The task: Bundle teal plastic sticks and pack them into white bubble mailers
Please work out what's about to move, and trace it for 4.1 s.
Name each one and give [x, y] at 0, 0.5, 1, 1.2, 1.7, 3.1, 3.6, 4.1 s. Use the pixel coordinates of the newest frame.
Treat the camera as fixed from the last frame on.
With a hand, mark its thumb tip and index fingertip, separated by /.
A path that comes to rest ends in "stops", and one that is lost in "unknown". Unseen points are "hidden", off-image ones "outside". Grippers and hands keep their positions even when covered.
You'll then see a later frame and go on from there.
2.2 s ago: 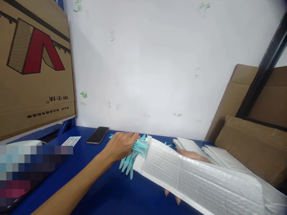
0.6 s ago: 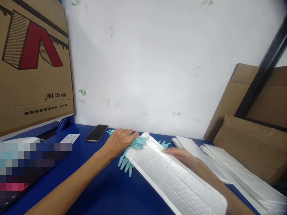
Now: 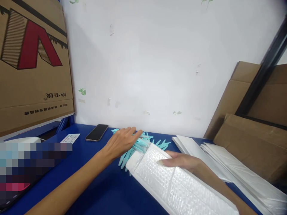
white bubble mailer: [176, 183] [176, 183] [179, 183] [176, 184] [173, 187] [173, 183] [172, 186] [168, 193]
left hand: [131, 135]/[139, 133] [129, 139]/[139, 136] [131, 140]/[143, 136] [131, 138]/[143, 135] [134, 138]/[144, 136] [136, 138]/[139, 140] [140, 144]/[156, 142] [144, 147]/[156, 148]
right hand: [162, 165]/[150, 160] [160, 162]/[149, 151] [158, 158]/[150, 153] [160, 160]/[148, 153] [156, 162]/[150, 159] [157, 154]/[148, 149] [154, 158]/[148, 155] [147, 174]/[141, 156]

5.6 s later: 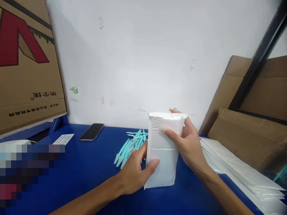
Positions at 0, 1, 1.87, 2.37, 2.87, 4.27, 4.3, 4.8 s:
white bubble mailer: [163, 150] [156, 162] [144, 176] [142, 180] [135, 175] [204, 151] [204, 151] [200, 151]
left hand: [159, 160]/[161, 146] [152, 147]/[155, 137] [141, 136]/[143, 134] [152, 146]/[152, 144] [144, 138]/[154, 134] unknown
right hand: [165, 129]/[170, 114] [168, 127]/[167, 121] [160, 133]/[157, 120] [153, 142]/[147, 142] [160, 137]/[160, 139] [190, 125]/[189, 128] [190, 125]/[189, 128] [188, 130]/[189, 129]

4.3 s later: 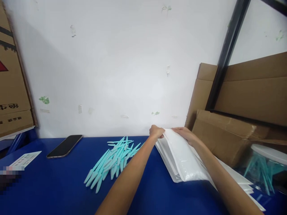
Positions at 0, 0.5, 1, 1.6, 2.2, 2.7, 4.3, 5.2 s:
white bubble mailer: [185, 155] [181, 155] [178, 155] stops
left hand: [165, 130]/[162, 130] [160, 134]/[156, 132] [112, 136]/[112, 139] [103, 146]/[102, 150] [107, 156]/[106, 151] [107, 165]/[110, 148] unknown
right hand: [171, 129]/[170, 132] [171, 134]/[172, 133] [189, 135]/[191, 138] [116, 173]/[114, 161] [119, 168]/[114, 157] [117, 175]/[111, 159] [116, 181]/[109, 164] [125, 164]/[124, 145]

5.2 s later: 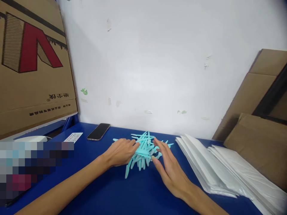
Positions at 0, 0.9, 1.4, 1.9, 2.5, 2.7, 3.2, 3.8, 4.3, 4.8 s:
bundle of teal plastic sticks: [136, 152] [143, 160] [147, 149] [146, 153] [152, 144] [161, 138] [157, 139] [156, 139] [152, 145] [151, 149]
teal plastic stick: hidden hidden hidden hidden hidden [140, 136] [139, 137] [137, 136] [149, 150] hidden
left hand: [130, 149]/[135, 148] [134, 154]/[144, 152] [138, 137]/[141, 130] [141, 138]/[141, 144] [130, 134]/[135, 134] [133, 143]/[136, 134] [131, 139]/[136, 136] [128, 128]/[131, 129] [138, 136]/[141, 138] [140, 138]/[141, 140]
right hand: [155, 159]/[154, 140] [152, 160]/[153, 174] [159, 151]/[159, 166] [157, 153]/[156, 170] [162, 147]/[159, 161] [169, 142]/[164, 153] [165, 143]/[161, 155] [166, 144]/[164, 158] [162, 149]/[165, 162] [160, 151]/[159, 170]

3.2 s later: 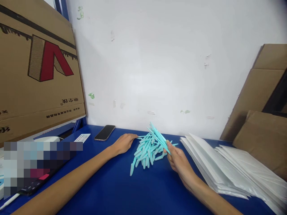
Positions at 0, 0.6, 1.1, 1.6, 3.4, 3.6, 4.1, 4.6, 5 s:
bundle of teal plastic sticks: [159, 137] [159, 138] [155, 143] [153, 146] [122, 132] [122, 132] [126, 135] [128, 135] [133, 147]
teal plastic stick: [143, 137] [140, 135] [152, 148] hidden hidden hidden hidden hidden hidden
small bunch of teal plastic sticks: hidden hidden hidden hidden [166, 153] [170, 161] [171, 166] [162, 146] [151, 150]
teal plastic stick: hidden hidden hidden hidden [166, 156] [175, 166] [178, 172] stops
left hand: [135, 139]/[140, 136] [132, 127]/[135, 128] [141, 134]/[144, 136] [143, 136]/[144, 138] [132, 129]/[125, 137] [132, 129]/[126, 137] [135, 133]/[128, 141] [138, 135]/[133, 143] [143, 141]/[135, 153]
right hand: [168, 141]/[164, 153] [169, 142]/[167, 155] [164, 146]/[168, 159] [162, 148]/[163, 167] [170, 155]/[167, 151] [171, 163]/[170, 161] [173, 168]/[174, 169] [160, 145]/[161, 149] [150, 144]/[147, 146]

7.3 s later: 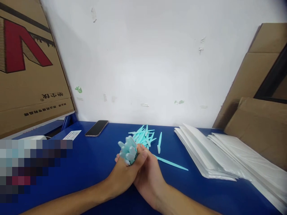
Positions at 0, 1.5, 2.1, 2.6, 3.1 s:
bundle of teal plastic sticks: [129, 152] [132, 149] [133, 152] stops
left hand: [147, 151]/[139, 165] [143, 139]/[143, 156] [145, 144]/[141, 161] [143, 143]/[144, 162] [144, 145]/[138, 160]
right hand: [142, 145]/[134, 153] [142, 135]/[139, 136] [141, 137]/[140, 141] [141, 134]/[138, 139] [141, 135]/[137, 135]

